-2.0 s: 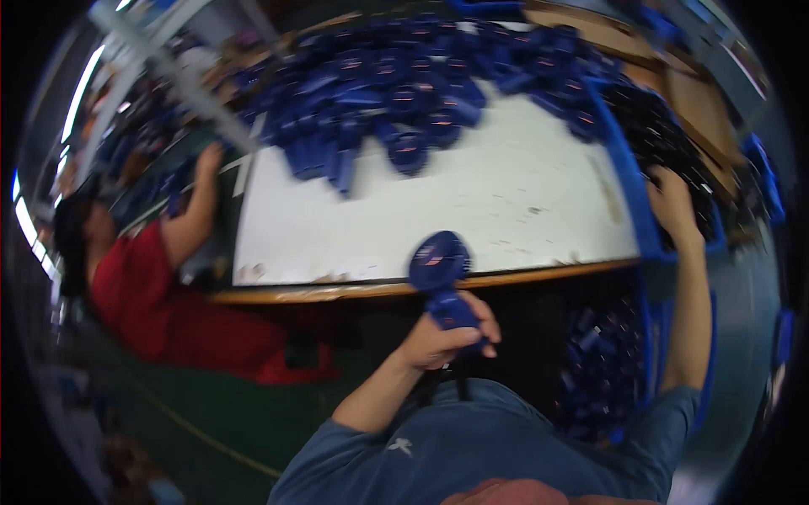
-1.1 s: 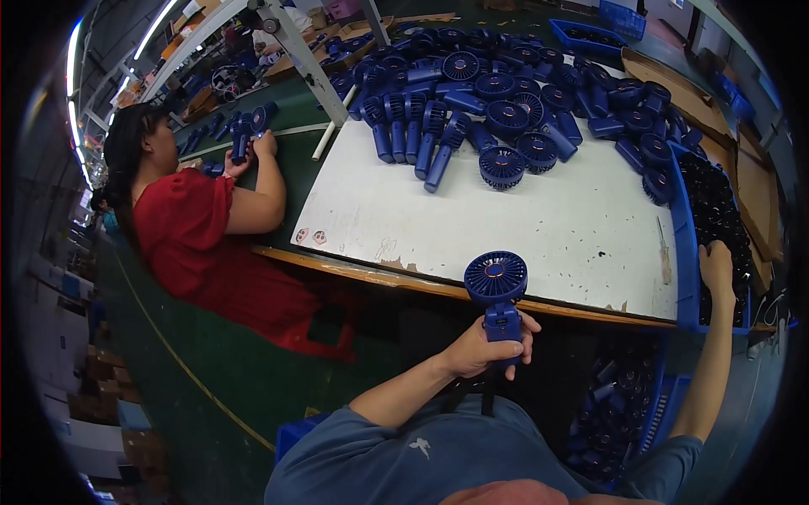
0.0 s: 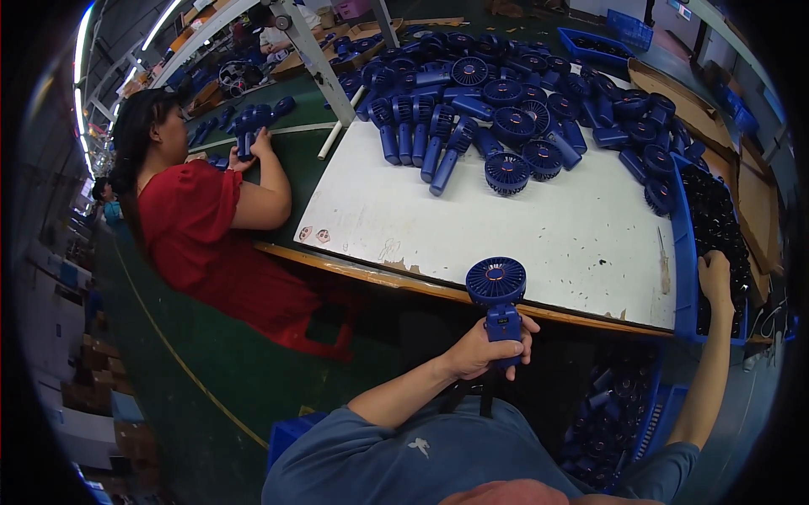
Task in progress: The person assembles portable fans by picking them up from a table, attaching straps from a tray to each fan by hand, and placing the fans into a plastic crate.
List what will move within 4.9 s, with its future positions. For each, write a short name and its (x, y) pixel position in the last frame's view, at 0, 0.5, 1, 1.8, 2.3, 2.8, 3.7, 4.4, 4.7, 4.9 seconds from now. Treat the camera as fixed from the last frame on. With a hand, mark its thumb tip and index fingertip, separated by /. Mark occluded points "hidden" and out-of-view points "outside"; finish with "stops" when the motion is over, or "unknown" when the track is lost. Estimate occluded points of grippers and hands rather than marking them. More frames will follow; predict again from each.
blue handheld fan: hidden hidden (500, 309) (499, 309) (500, 310) (512, 307) (513, 307) (529, 329) stops
small black strap piece: hidden hidden hidden hidden hidden (551, 338) (550, 339) (530, 335) (536, 334) (537, 335)
right hand: (705, 258)/(708, 260) (705, 258)/(708, 258) (710, 256)/(714, 252) (718, 247)/(719, 241) (716, 253)/(716, 244) (560, 350)/(556, 335) (552, 353)/(562, 336) (543, 348)/(544, 323) stops

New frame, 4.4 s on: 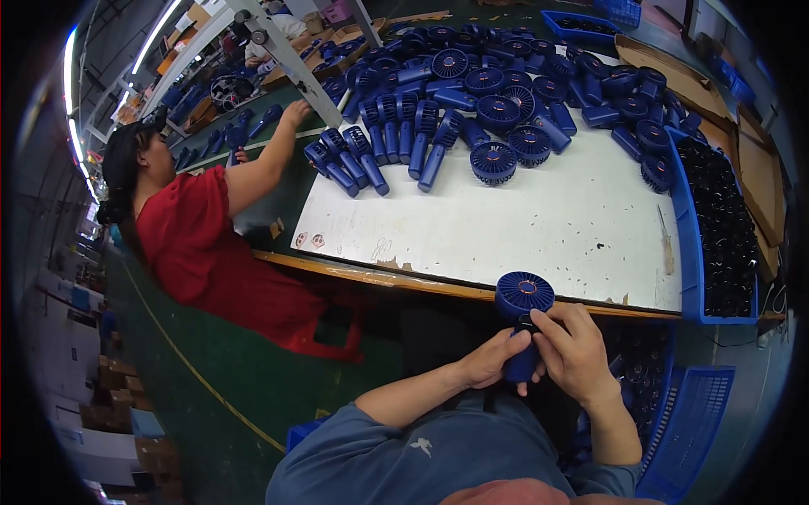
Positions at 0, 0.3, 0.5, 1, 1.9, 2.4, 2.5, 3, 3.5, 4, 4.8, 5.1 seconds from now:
blue handheld fan: (523, 321) (529, 320) (529, 322) (529, 323) (544, 323) (587, 336) (583, 337) (580, 336) (578, 337) (588, 333) (595, 360) (658, 411)
left hand: (526, 331)/(546, 353) (526, 319)/(552, 353) (528, 324)/(553, 356) (523, 317)/(555, 343) (548, 351)/(555, 309) (551, 361)/(567, 310) (548, 352)/(564, 306) (543, 340)/(563, 310) (540, 338)/(559, 311) (544, 339)/(558, 313) (552, 385)/(562, 356) (533, 375)/(544, 356)
right hand: (539, 339)/(537, 314) (543, 341)/(543, 316) (545, 338)/(543, 314) (540, 343)/(540, 316) (531, 358)/(561, 304) (557, 356)/(564, 324) (555, 354)/(564, 322) (554, 352)/(559, 323) (551, 352)/(555, 324) (560, 348)/(565, 320) (587, 376)/(572, 338) (656, 406)/(654, 397)

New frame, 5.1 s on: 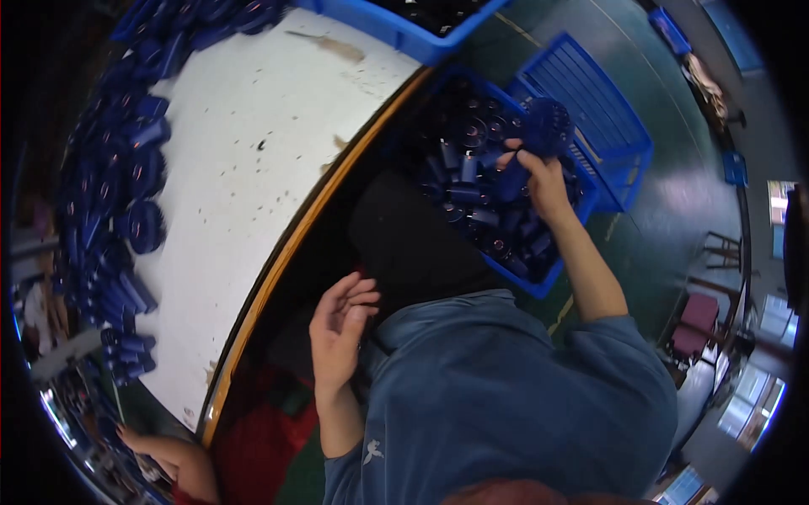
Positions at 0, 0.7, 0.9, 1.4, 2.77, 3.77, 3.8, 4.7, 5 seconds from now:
blue handheld fan: (533, 145) (555, 262) (547, 262) (533, 239) (535, 239) hidden hidden hidden hidden
blue handheld fan: hidden hidden hidden hidden hidden (103, 309) (98, 316) (270, 335) (269, 351)
left hand: (363, 307)/(355, 273) (354, 278)/(352, 256) (362, 278)/(359, 257) (342, 291)/(336, 265) (171, 302)/(147, 300) (140, 301)/(126, 307) (137, 308)/(124, 313) (241, 304)/(237, 275) (260, 333)/(300, 260)
right hand: (522, 151)/(511, 143) (553, 257)/(550, 272) (544, 251)/(539, 267) (526, 247)/(529, 256) (503, 285)/(511, 286) (444, 198)/(441, 195) (435, 200)/(432, 197) (338, 316)/(331, 296) (346, 340)/(325, 317)

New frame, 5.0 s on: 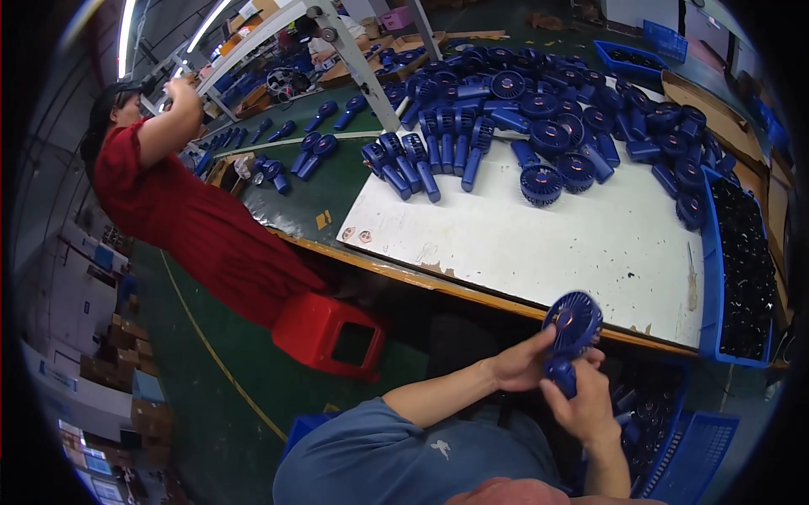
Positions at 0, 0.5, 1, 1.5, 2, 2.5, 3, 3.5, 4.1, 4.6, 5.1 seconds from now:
blue handheld fan: (568, 343) (545, 313) (539, 316) (537, 312) (531, 312) (531, 313) (533, 313) (539, 315) (544, 335) (546, 319) (545, 328)
small black strap piece: hidden hidden hidden hidden hidden hidden hidden hidden (567, 355) (566, 352) (549, 333)
left hand: (554, 327)/(596, 336) (548, 364)/(570, 339) (551, 366)/(563, 349) (550, 361)/(564, 343) (545, 357)/(558, 340) (546, 355)/(558, 339) (548, 358)/(558, 341) (561, 355)/(563, 331) (558, 358)/(564, 329) (558, 354)/(564, 332) (549, 338)/(565, 363)
right hand: (546, 387)/(561, 367) (730, 286)/(731, 278) (734, 268)/(732, 255) (735, 266)/(734, 249) (736, 261)/(734, 253) (742, 259)/(741, 253) (757, 253)/(757, 243) (570, 351)/(570, 338) (561, 357)/(562, 348) (568, 360)/(570, 354) (561, 348)/(562, 323)

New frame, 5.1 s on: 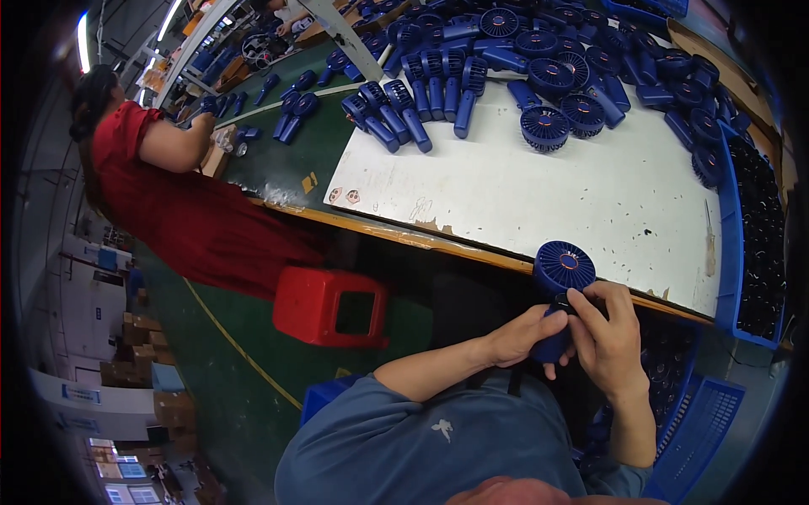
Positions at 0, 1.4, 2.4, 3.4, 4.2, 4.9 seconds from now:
blue handheld fan: (557, 298) (639, 375) (618, 416) hidden hidden hidden
blue handheld fan: (370, 122) hidden hidden hidden (370, 121) (569, 284)
left hand: (561, 311)/(579, 336) (585, 387)/(599, 368) (582, 348)/(584, 334) (550, 280)/(558, 259) (376, 113)/(348, 124) (552, 278)/(542, 228)
right hand: (575, 321)/(576, 294) (622, 392)/(618, 348) (597, 422)/(605, 431) (609, 406)/(614, 407) (648, 356)/(654, 348) (540, 325)/(555, 305)

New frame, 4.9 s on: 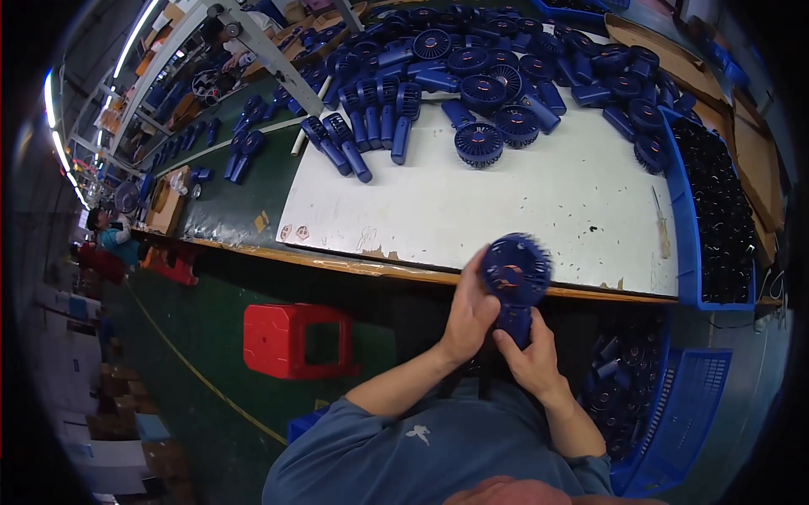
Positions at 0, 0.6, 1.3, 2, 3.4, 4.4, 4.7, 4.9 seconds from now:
blue handheld fan: (516, 293) (525, 284) (506, 279) (530, 270) (517, 303) (639, 426) (625, 422) (624, 420)
left hand: (497, 291)/(484, 243) (548, 336)/(567, 308) (510, 322)/(520, 295) (541, 311)/(545, 285) (515, 299)/(543, 300) (569, 377)/(576, 359) (557, 360)/(558, 341) (548, 355)/(548, 338)
right hand: (496, 335)/(509, 313) (592, 320)/(599, 301) (705, 222)/(702, 220) (725, 222)/(721, 214) (518, 346)/(530, 298) (627, 429)/(621, 434) (615, 431)/(618, 436) (616, 435)/(617, 437)

